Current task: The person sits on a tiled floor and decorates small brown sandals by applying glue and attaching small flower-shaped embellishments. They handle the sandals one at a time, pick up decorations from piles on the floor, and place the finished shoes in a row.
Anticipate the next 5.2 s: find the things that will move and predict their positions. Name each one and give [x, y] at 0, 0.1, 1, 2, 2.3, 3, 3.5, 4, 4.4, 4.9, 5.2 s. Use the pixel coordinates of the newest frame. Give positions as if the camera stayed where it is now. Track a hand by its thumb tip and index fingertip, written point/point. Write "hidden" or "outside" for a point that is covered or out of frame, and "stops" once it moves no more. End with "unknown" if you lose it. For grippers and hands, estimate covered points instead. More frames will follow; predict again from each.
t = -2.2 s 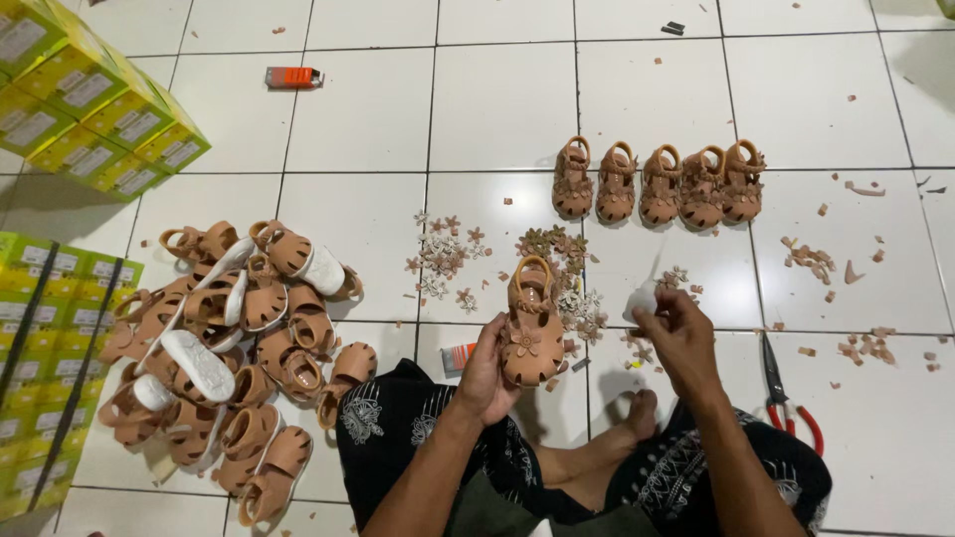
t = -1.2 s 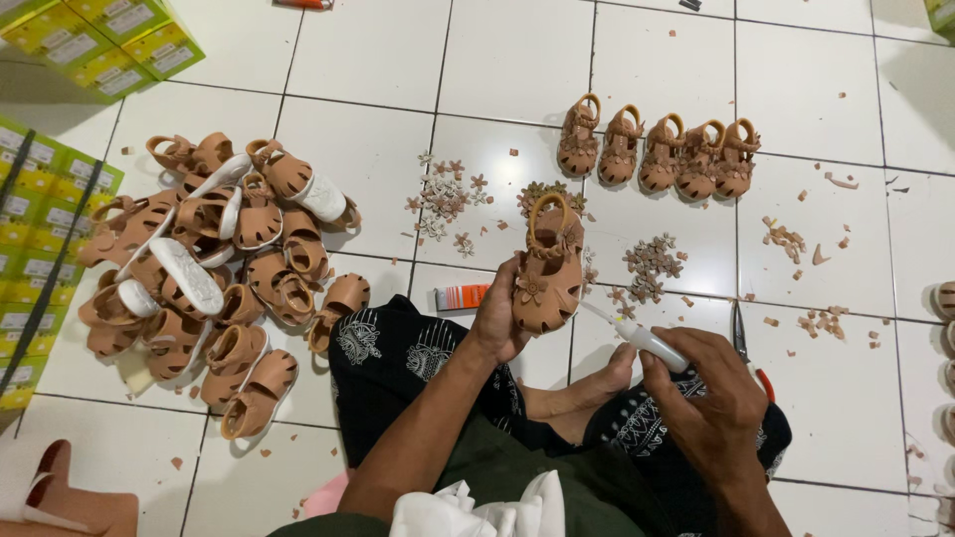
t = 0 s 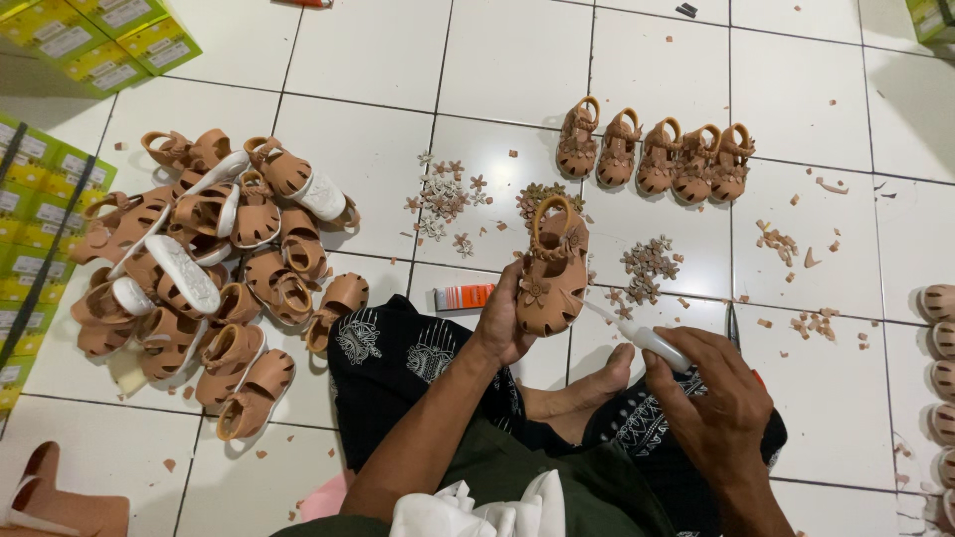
small brown sandal with flowers: [552, 274] [551, 272] [544, 270] [542, 270] [543, 270] [551, 272] [560, 265] [566, 261] [568, 259] [563, 220] [557, 205]
white glue bottle with nozzle: [655, 346] [655, 343] [647, 343] [641, 345] [640, 344] [650, 344] [660, 339] [666, 336] [667, 333] [698, 231] [664, 196]
left hand: [521, 259]/[560, 258] [519, 260]/[557, 259] [511, 255]/[551, 252] [509, 256]/[549, 255] [509, 257]/[549, 254] [519, 256]/[558, 257] [529, 249]/[567, 250] [533, 246]/[570, 247] [537, 244]/[575, 247] [534, 210]/[569, 210] [529, 198]/[560, 196]
right hand: [649, 357]/[665, 333] [648, 354]/[664, 331] [639, 351]/[657, 329] [633, 355]/[650, 330] [632, 354]/[649, 329] [642, 355]/[660, 331] [654, 346]/[672, 321] [661, 342]/[676, 317] [662, 338]/[677, 315] [696, 238]/[701, 231] [657, 190]/[669, 191]

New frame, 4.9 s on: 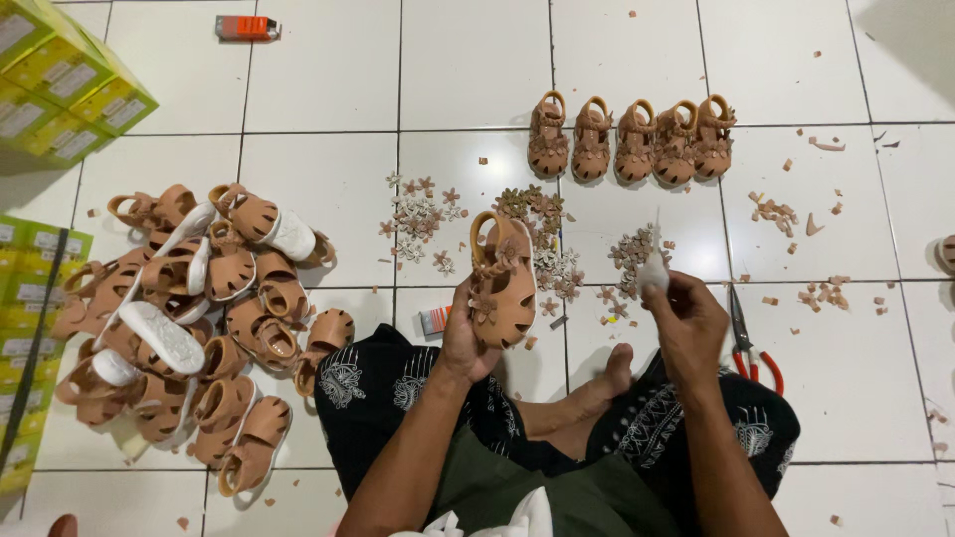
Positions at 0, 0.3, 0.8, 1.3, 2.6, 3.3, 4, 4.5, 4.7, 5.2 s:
small brown sandal with flowers: [503, 283] [500, 262] [510, 265] [512, 302] [536, 341] [547, 327] [562, 331] [567, 364] [587, 397] [591, 397]
white glue bottle with nozzle: [654, 274] [617, 233] [610, 226] [604, 248] stops
small brown flower embellishment: hidden hidden hidden [658, 291] [563, 365] [565, 350] [573, 358] [577, 390] [595, 421] [617, 417]
left hand: [470, 278]/[509, 271] [467, 260]/[502, 251] [479, 261]/[512, 253] [480, 295]/[517, 285] [500, 328]/[543, 326] [511, 314]/[549, 308] [528, 319]/[564, 307] [539, 339]/[574, 336] [571, 358]/[603, 370] [580, 359]/[604, 377]
right hand: [648, 289]/[654, 277] [610, 224]/[624, 222] [613, 216]/[627, 203] [660, 279]/[667, 275] [581, 368]/[577, 377] [578, 354]/[578, 365] [585, 355]/[592, 373] [624, 398]/[626, 355] [614, 442]/[605, 382] [609, 435]/[611, 417]

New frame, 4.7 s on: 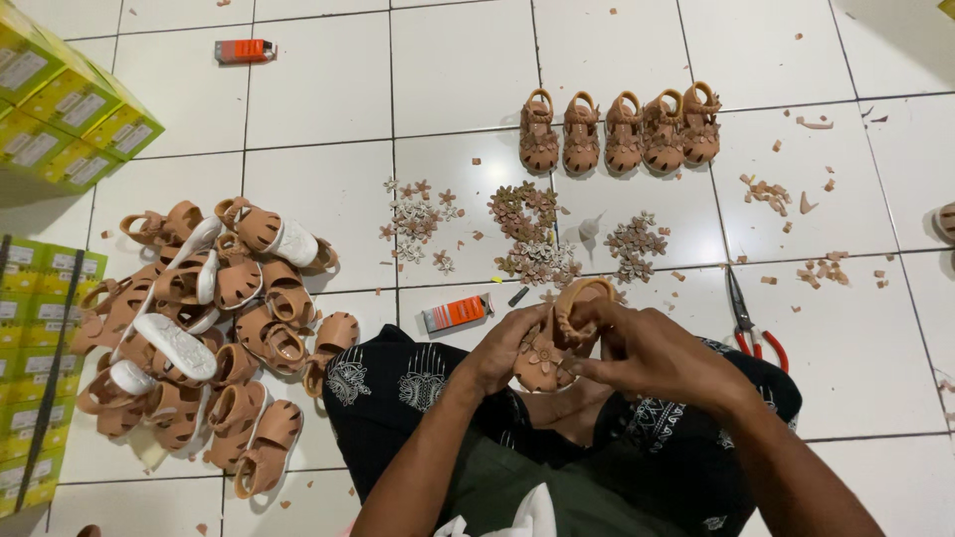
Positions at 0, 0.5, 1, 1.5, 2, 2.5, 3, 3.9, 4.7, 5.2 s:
small brown sandal with flowers: [558, 340] [564, 343] [557, 335] [626, 324] [678, 318] [680, 318] [665, 334] [688, 295] [689, 306] [679, 306]
small brown flower embellishment: [566, 361] [585, 356] [605, 350] [625, 344] hidden hidden hidden [697, 317] hidden hidden
left hand: [544, 310]/[575, 321] [554, 312]/[577, 328] [538, 311]/[563, 319] [581, 308]/[581, 307] [688, 365]/[686, 327] [673, 359]/[662, 307] [657, 373]/[661, 321] [675, 368]/[665, 340] [671, 351]/[660, 340] [674, 354]/[672, 335]
right hand: [578, 371]/[571, 322] [577, 370]/[580, 357] [588, 358]/[584, 317] [688, 302]/[636, 288] [736, 285]/[672, 273] [737, 285]/[684, 273] [727, 297]/[671, 285] [762, 281]/[696, 258] [760, 297]/[702, 266] [739, 291]/[689, 266]

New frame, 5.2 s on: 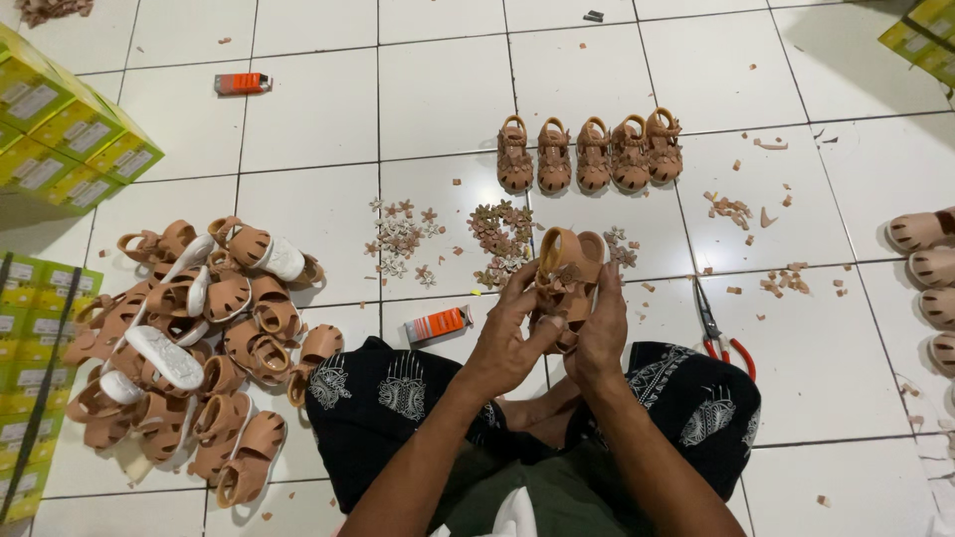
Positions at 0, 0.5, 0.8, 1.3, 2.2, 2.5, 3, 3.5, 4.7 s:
small brown sandal with flowers: [569, 283] [554, 286] [509, 318] [483, 308] [503, 309] [506, 305] [467, 270] [447, 192] [490, 307]
white glue bottle with nozzle: hidden hidden [558, 244] [558, 244] [558, 244] [558, 244] [558, 244] [552, 204] [584, 272]
small brown flower embellishment: hidden hidden [516, 346] [493, 332] [520, 327] [518, 327] [477, 289] [461, 205] [491, 314]
left hand: [560, 322]/[563, 308] [548, 324]/[543, 311] [477, 296]/[521, 290] [454, 299]/[496, 289] [464, 296]/[509, 291] [458, 290]/[509, 284] [428, 270]/[469, 255] [408, 195]/[440, 182] [469, 337]/[478, 298]
right hand: [615, 270]/[581, 252] [602, 272]/[563, 257] [554, 278]/[525, 289] [506, 341]/[512, 321] [542, 326]/[536, 306] [552, 325]/[548, 304] [564, 261]/[572, 251] [520, 181]/[552, 159] [582, 278]/[563, 267]

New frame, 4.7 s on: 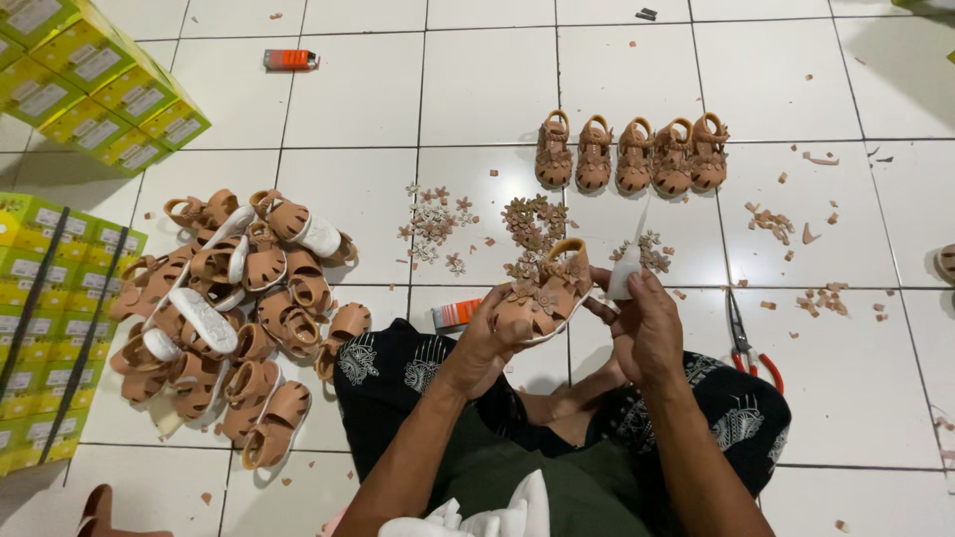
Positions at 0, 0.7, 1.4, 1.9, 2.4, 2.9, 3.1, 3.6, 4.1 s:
small brown sandal with flowers: [543, 297] [519, 272] [510, 269] [509, 268] [511, 262] [513, 263] stops
white glue bottle with nozzle: [625, 273] [649, 325] [631, 322] [629, 320] [627, 316] [628, 315] [626, 317] stops
small brown flower embellishment: [543, 303] [504, 279] [497, 276] [497, 275] [501, 270] stops
left hand: [523, 323]/[529, 287] [491, 306]/[498, 266] [479, 306]/[489, 267] [481, 299]/[492, 266] [485, 294]/[494, 262] [487, 294]/[494, 263] [488, 294]/[495, 262] [489, 298]/[494, 265] [488, 302]/[493, 269]
right hand: [634, 276]/[614, 265] [628, 327]/[640, 305] [599, 323]/[610, 302] [594, 316]/[605, 295] [594, 310]/[604, 289] [595, 309]/[608, 288] [594, 310]/[605, 289] [594, 315]/[606, 294] [596, 318]/[610, 299]

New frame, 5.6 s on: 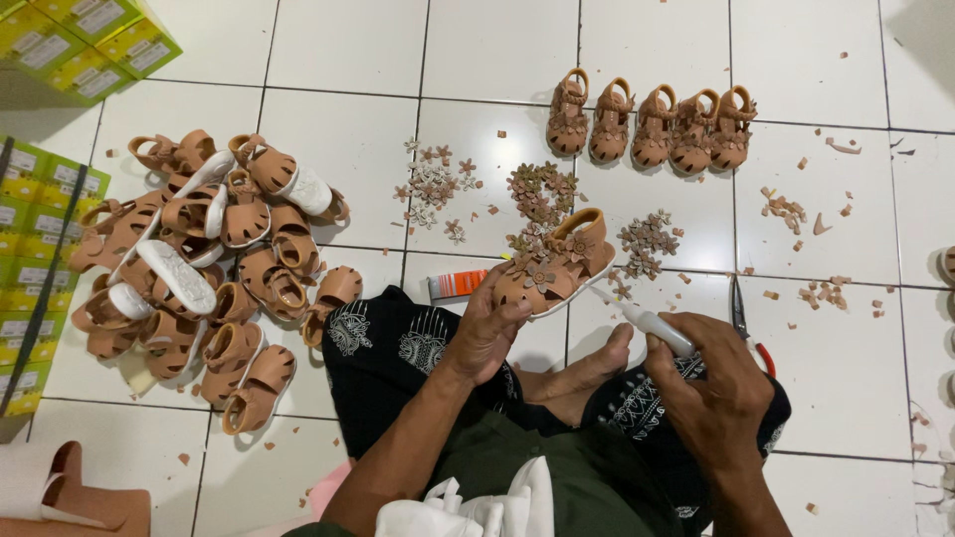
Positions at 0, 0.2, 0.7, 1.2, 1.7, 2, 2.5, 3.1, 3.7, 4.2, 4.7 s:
small brown sandal with flowers: [554, 267] [555, 267] [559, 264] [535, 236] [506, 173] [504, 172] [499, 224] [500, 226] [524, 244] [543, 252] [561, 243]
white glue bottle with nozzle: [660, 330] [659, 329] [661, 326] [683, 284] [620, 189] [613, 180] [610, 209] stops
small brown flower embellishment: [542, 276] [543, 275] [547, 273] [519, 244] [487, 184] [486, 183] [480, 235] [484, 237] [512, 256] [532, 263] [550, 256]
left hand: [525, 307]/[525, 263] [526, 308]/[523, 263] [532, 304]/[526, 260] [510, 273]/[511, 231] [483, 207]/[485, 177] [482, 202]/[482, 177] [476, 260]/[478, 225] [480, 262]/[478, 229] [502, 282]/[501, 244] [521, 291]/[519, 248] [542, 283]/[535, 241]
right hand: [653, 338]/[670, 318] [652, 335]/[669, 315] [655, 333]/[670, 313] [681, 290]/[687, 272] [613, 177]/[624, 176] [605, 167]/[618, 168] [562, 228]/[568, 217] [546, 231]/[552, 223] [555, 270]/[550, 266] [568, 266]/[568, 269] [588, 255]/[587, 261]

